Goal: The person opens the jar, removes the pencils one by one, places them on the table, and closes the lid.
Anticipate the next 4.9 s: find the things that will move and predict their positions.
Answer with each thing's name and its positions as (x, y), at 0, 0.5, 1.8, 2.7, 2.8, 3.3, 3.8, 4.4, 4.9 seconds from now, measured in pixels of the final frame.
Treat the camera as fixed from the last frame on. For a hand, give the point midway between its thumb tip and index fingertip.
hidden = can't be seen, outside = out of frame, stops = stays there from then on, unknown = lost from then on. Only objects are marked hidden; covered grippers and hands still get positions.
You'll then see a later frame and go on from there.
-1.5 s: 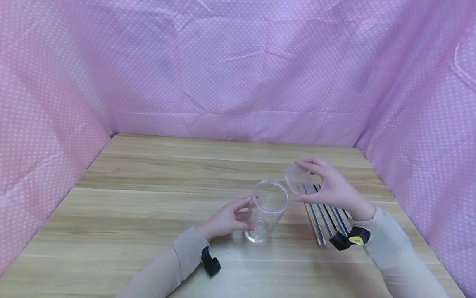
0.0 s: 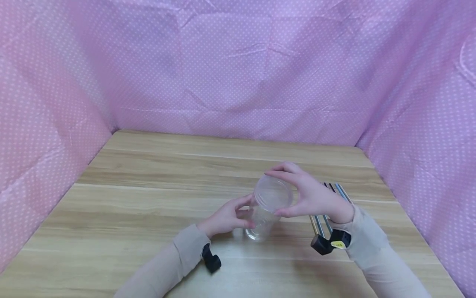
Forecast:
right hand: (269, 195) (269, 196) (274, 190) (275, 194) (276, 196) (279, 183) (275, 189) (277, 195) (277, 193)

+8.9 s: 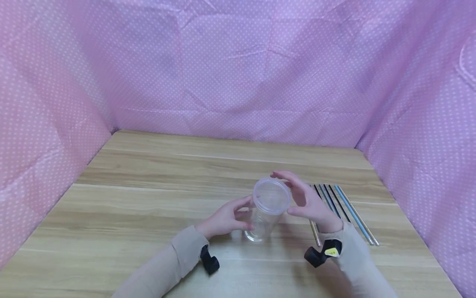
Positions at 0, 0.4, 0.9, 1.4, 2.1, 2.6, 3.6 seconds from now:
right hand: (278, 190) (274, 192) (276, 195) (274, 200) (277, 191) (275, 194) (276, 195)

